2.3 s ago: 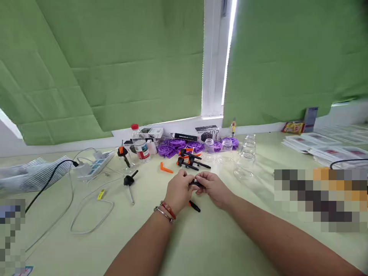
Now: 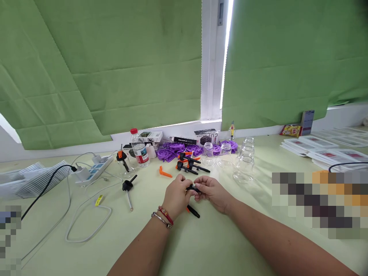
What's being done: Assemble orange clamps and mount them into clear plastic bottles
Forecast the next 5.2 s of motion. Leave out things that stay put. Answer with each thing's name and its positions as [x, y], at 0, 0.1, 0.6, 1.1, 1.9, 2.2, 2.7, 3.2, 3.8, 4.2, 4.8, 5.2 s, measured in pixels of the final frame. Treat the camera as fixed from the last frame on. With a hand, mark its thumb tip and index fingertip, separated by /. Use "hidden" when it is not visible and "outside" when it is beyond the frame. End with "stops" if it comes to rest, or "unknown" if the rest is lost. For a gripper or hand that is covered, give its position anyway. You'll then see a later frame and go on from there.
black and orange clamp assembly: [192, 188] [191, 188] [189, 187] [187, 187] [184, 183] [189, 163] [172, 163] [172, 168] stops
black clamp body with metal rod: [127, 186] [127, 186] [127, 186] [127, 186] [127, 186] [127, 186] [127, 186] [127, 186] [131, 192] [152, 180] [170, 173] [176, 175]
orange plastic lever: [164, 173] [164, 173] [164, 173] [164, 173] [164, 173] [164, 173] [164, 173] [164, 173] [165, 176] [169, 181] [190, 176] [199, 172]
left hand: [194, 191]/[193, 189] [194, 190]/[193, 187] [195, 191]/[192, 183] [194, 189]/[190, 185] [190, 186]/[178, 164] [159, 170]/[150, 162] [162, 177]/[156, 168] [153, 176]/[141, 169] [150, 180]/[150, 177] [159, 182]/[156, 176] [169, 172]/[170, 167] [164, 170]/[176, 169]
right hand: [196, 184]/[196, 185] [196, 187]/[196, 184] [195, 187]/[196, 187] [195, 187]/[194, 190] [196, 185]/[197, 192] [203, 171]/[200, 168] [182, 165]/[179, 163] [182, 169]/[181, 168] [176, 185]/[174, 188] [180, 184]/[175, 181] [193, 195]/[188, 188] [200, 188]/[197, 187]

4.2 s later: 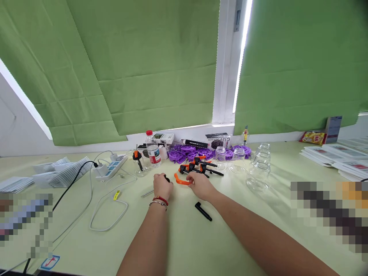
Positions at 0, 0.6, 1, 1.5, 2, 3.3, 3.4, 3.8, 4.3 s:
black clamp body with metal rod: [164, 179] [185, 173] [190, 176] [196, 187] [189, 180] [199, 187] [202, 189] [194, 183] [186, 179]
orange plastic lever: [181, 181] [206, 178] [216, 174] [215, 178] [216, 169] [207, 184] [209, 184] [203, 178] [193, 172]
left hand: [170, 182]/[167, 176] [183, 172]/[184, 168] [178, 170]/[189, 170] [197, 179]/[202, 186] [196, 180]/[193, 179] [206, 192]/[203, 178] [197, 181]/[203, 177] [190, 173]/[194, 172] [183, 171]/[184, 171]
right hand: [191, 185]/[186, 182] [206, 196]/[200, 189] [213, 190]/[210, 189] [217, 188]/[215, 189] [221, 180]/[218, 174] [216, 187]/[209, 184] [216, 187]/[208, 184] [216, 180]/[209, 184] [206, 193]/[200, 190]

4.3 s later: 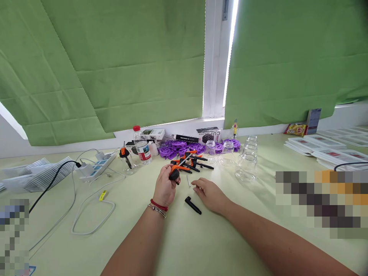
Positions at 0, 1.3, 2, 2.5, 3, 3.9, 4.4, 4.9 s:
black clamp body with metal rod: [174, 175] [186, 179] [196, 180] [189, 179] [189, 180] [187, 187] [177, 183] [177, 184]
orange plastic lever: [181, 168] [190, 172] [191, 171] [192, 171] [194, 171] [192, 174] [179, 172] [179, 172]
black plastic tube piece: [193, 205] [193, 205] [193, 205] [193, 205] [193, 205] [193, 205] [192, 204] [196, 190]
small metal pin: [189, 182] [199, 177] [197, 184] hidden hidden hidden hidden hidden
left hand: [172, 167]/[173, 167] [181, 170]/[190, 167] [196, 183]/[205, 175] [184, 171]/[192, 167] [187, 175]/[190, 170] [188, 171]/[191, 178] [186, 175]/[181, 178] [184, 177]/[179, 178]
right hand: [196, 188]/[191, 185] [209, 180]/[204, 181] [201, 189]/[198, 191] [200, 186]/[197, 182] [201, 189]/[200, 196] [197, 196]/[193, 198] [191, 205]/[194, 201] [200, 192]/[200, 193]

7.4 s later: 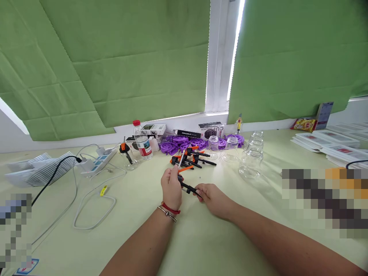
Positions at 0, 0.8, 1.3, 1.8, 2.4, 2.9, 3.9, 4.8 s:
black clamp body with metal rod: [180, 179] [181, 176] [180, 176] [183, 177] [182, 176] [183, 169] [186, 170] [190, 171]
orange plastic lever: [185, 169] [187, 167] [185, 167] [187, 170] [188, 164] [189, 165] [183, 177] hidden
black plastic tube piece: [194, 192] [197, 185] [197, 183] [198, 185] [196, 184] [196, 183] [197, 181] [201, 186]
left hand: [176, 166]/[179, 175] [194, 184]/[187, 174] [195, 183]/[186, 174] [195, 186]/[187, 175] [178, 167]/[178, 167] [179, 168]/[181, 162] [191, 172]/[188, 163] [208, 195]/[189, 162]
right hand: [198, 190]/[199, 200] [203, 184]/[203, 192] [202, 182]/[204, 191] [203, 184]/[207, 192] [200, 182]/[201, 191] [198, 189]/[200, 196] [201, 181]/[199, 190] [199, 183]/[197, 193]

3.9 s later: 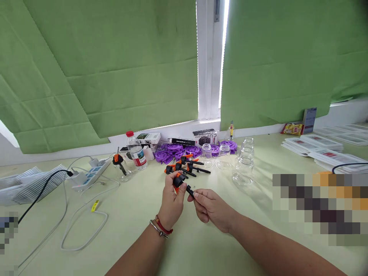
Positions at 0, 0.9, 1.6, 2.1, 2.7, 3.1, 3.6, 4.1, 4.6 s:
black clamp body with metal rod: [179, 181] [183, 181] [182, 183] [180, 196] [185, 200] stops
orange plastic lever: [177, 188] hidden hidden [190, 213] [196, 220] [195, 216] [195, 223] [192, 225] [195, 222]
black plastic tube piece: [190, 192] [194, 197] [194, 190] [198, 195] [198, 200] [202, 197] [199, 202] [200, 204] [201, 200]
left hand: [184, 182]/[181, 173] [202, 206]/[183, 172] [199, 200]/[181, 172] [197, 202]/[191, 191] [203, 206]/[199, 198] [200, 200]/[195, 199] [201, 210]/[199, 200] [195, 208]/[201, 200] [201, 208]/[199, 201]
right hand: [194, 192]/[192, 202] [192, 194]/[191, 204] [195, 190]/[195, 202] [200, 188]/[200, 198] [199, 186]/[191, 187] [205, 179]/[191, 180] [204, 188]/[190, 187] [204, 189]/[190, 189] [206, 183]/[192, 184]

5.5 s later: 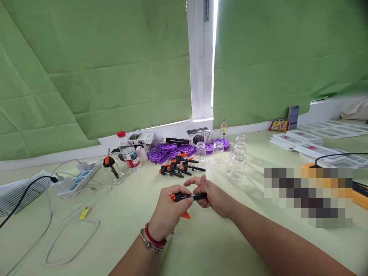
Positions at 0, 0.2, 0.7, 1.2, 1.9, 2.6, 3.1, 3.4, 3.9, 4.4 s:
black clamp body with metal rod: [178, 198] [169, 191] [168, 193] [169, 196] [170, 196] [173, 193] stops
orange plastic lever: [185, 215] [177, 208] [174, 208] [175, 208] [175, 209] [180, 214] [181, 217] stops
black plastic tube piece: [199, 196] [191, 188] [185, 185] [185, 185] [186, 187] [191, 192] [188, 194] stops
left hand: [193, 199]/[191, 199] [186, 192]/[183, 191] [179, 187]/[178, 188] [178, 187]/[177, 187] [180, 188]/[179, 188] [187, 193]/[185, 193] [191, 199]/[189, 197] stops
right hand: [202, 174]/[187, 186] [203, 170]/[196, 177] [193, 186]/[192, 190] [194, 187]/[192, 191] [198, 186]/[198, 188] [195, 185]/[192, 190] [191, 192]/[194, 199] [193, 192]/[192, 200] [193, 196]/[194, 198] [190, 196]/[191, 198]

